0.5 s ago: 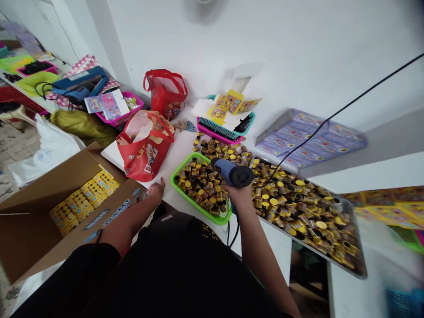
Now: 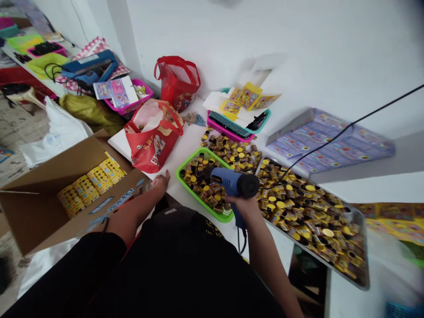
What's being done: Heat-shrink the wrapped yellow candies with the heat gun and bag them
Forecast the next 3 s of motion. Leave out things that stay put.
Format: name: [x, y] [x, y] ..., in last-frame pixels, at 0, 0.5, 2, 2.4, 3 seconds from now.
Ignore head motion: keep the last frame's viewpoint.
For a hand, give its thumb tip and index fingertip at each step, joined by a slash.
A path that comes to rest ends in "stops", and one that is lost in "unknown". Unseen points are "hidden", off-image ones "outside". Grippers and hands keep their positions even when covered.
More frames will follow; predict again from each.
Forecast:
blue heat gun: [234, 183] [225, 194] [247, 197] [235, 178] [254, 202]
right hand: [255, 198]/[258, 194] [251, 213]/[254, 203] [272, 220]/[275, 210] [261, 198]/[262, 188] [279, 224]/[284, 217]

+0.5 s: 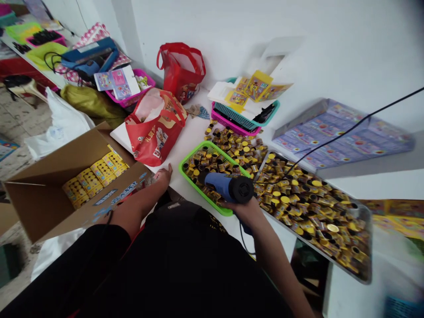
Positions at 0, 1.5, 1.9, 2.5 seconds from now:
blue heat gun: [229, 187] [250, 190] [239, 171] [257, 196]
left hand: [194, 178]/[199, 167] [199, 186]/[198, 167] stops
right hand: [254, 206]/[258, 197] [276, 213]/[279, 204] [265, 191]/[267, 181] [283, 218]/[288, 211]

